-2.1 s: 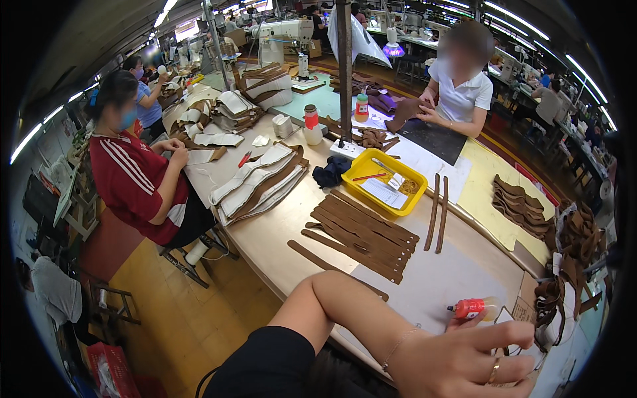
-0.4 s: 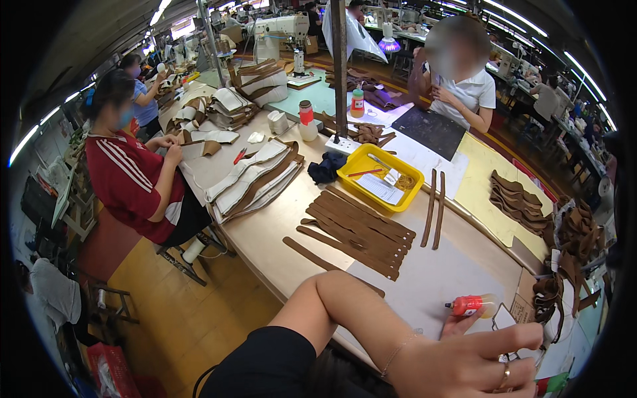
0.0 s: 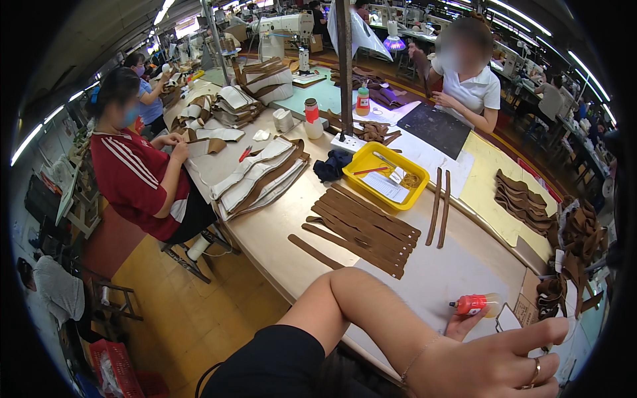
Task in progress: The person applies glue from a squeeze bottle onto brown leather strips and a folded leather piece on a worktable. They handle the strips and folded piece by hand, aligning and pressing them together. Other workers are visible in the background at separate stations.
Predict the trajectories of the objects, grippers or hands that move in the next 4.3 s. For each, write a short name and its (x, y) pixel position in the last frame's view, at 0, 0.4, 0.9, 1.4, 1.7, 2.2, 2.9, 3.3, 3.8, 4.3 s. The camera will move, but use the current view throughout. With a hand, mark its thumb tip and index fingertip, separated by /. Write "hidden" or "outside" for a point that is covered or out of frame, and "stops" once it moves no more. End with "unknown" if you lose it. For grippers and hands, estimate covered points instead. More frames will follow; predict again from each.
glue squeeze bottle with red top: (477, 304) (476, 304) (476, 308) (467, 303) (468, 302) (483, 309) (486, 315) (491, 317) (493, 310) (506, 307)
right hand: (491, 306)/(479, 296) (489, 307)/(477, 296) (487, 308)/(474, 297) (481, 305)/(467, 292) (484, 307)/(468, 291) (490, 321)/(481, 298) (491, 321)/(485, 305) (494, 324)/(490, 307) (495, 326)/(486, 296) (496, 351)/(489, 325)

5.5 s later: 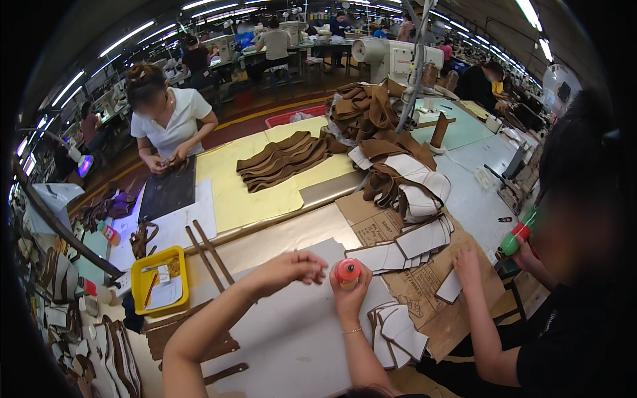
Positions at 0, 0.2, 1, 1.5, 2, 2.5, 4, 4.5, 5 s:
folded brown leather piece with white lining: (410, 167) (410, 167) (410, 167) (415, 171) (402, 133) (390, 78) (322, 197) (325, 195) (275, 176)
folded brown leather piece with white lining: hidden hidden hidden (421, 178) (403, 146) (403, 108) (330, 218) (334, 214) (283, 205)
left hand: (317, 268)/(324, 268) (350, 218)/(355, 223) (392, 182)/(386, 175) (416, 187)/(425, 170) (391, 121)/(395, 122) (371, 49)/(379, 51) (307, 172)/(317, 173) (311, 175)/(320, 176) (256, 150)/(267, 148)
right hand: (330, 275)/(356, 260) (336, 274)/(363, 263) (332, 278)/(361, 267) (323, 279)/(350, 266) (323, 278)/(350, 264) (323, 276)/(348, 263) (381, 190)/(385, 185) (387, 159)/(394, 168) (387, 177)/(385, 180)

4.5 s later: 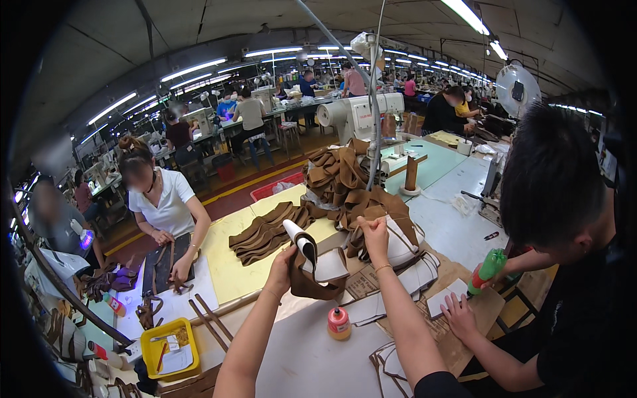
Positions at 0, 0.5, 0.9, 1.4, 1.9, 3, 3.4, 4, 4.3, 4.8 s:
folded brown leather piece with white lining: (309, 261) (262, 251) (233, 251) (262, 376) outside outside outside outside outside outside
folded brown leather piece with white lining: (320, 276) (272, 275) (236, 282) outside outside outside outside outside outside outside
left hand: (293, 245)/(302, 244) (241, 229)/(251, 226) (203, 228)/(214, 227) (222, 365)/(223, 340) outside outside outside outside outside outside
right hand: (361, 217)/(370, 223) (365, 232)/(365, 234) (284, 263)/(286, 254) (271, 372)/(261, 355) (367, 394)/(359, 385) outside outside outside outside outside

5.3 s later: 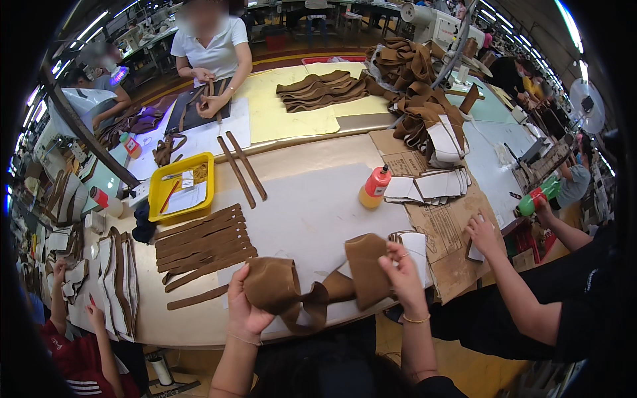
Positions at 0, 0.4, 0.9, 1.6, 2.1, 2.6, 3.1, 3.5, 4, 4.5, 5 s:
glue squeeze bottle with red top: (375, 187) (375, 187) (375, 187) (376, 196) (405, 220) (366, 207) (361, 205) (365, 203) (372, 209) (371, 209) (370, 229)
folded brown leather piece with white lining: (276, 289) (200, 308) (289, 262) (283, 271) (283, 276) (288, 286) stops
folded brown leather piece with white lining: (363, 271) (352, 274) (352, 281) stops
left hand: (242, 265)/(272, 258) (137, 326)/(178, 255) (299, 294)/(298, 258) (269, 262)/(288, 249) (297, 306)/(298, 272) (299, 315)/(302, 273) (305, 322)/(303, 278) (308, 324)/(304, 276) (310, 324)/(307, 276) (312, 327)/(309, 277) (308, 318)/(305, 274)
right hand: (381, 258)/(382, 245) (360, 278)/(366, 259) (401, 196)/(399, 193) (370, 201)/(380, 185) (419, 245)/(402, 178) (390, 226)/(360, 178) (384, 210)/(356, 178) (389, 201)/(362, 176) (393, 220)/(370, 179) (388, 225)/(368, 178) (388, 252)/(359, 202)

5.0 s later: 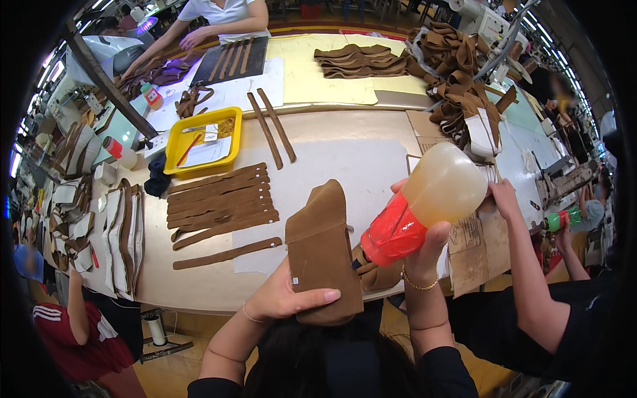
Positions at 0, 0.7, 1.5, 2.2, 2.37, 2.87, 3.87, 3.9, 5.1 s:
glue squeeze bottle with red top: (422, 206) (440, 184) (402, 159) (412, 213) (437, 186) (445, 156) (411, 196) (412, 197) (407, 166)
folded brown leather piece with white lining: (321, 256) (320, 244) (314, 258) (312, 255) (314, 249) (307, 247) (302, 256) (302, 254) (301, 268)
left hand: (337, 295)/(337, 245) (338, 284)/(337, 249) (331, 300)/(334, 249) (323, 281)/(324, 231) (317, 297)/(317, 229) (327, 283)/(317, 224) (315, 295)/(318, 240) (315, 294)/(318, 240) (311, 298)/(312, 238)
right hand: (443, 233)/(406, 177) (482, 183)/(414, 166) (411, 173)/(392, 129) (456, 217)/(381, 193) (485, 186)/(409, 168) (492, 164)/(429, 117) (449, 215)/(380, 159) (451, 219)/(379, 162) (442, 177)/(387, 122)

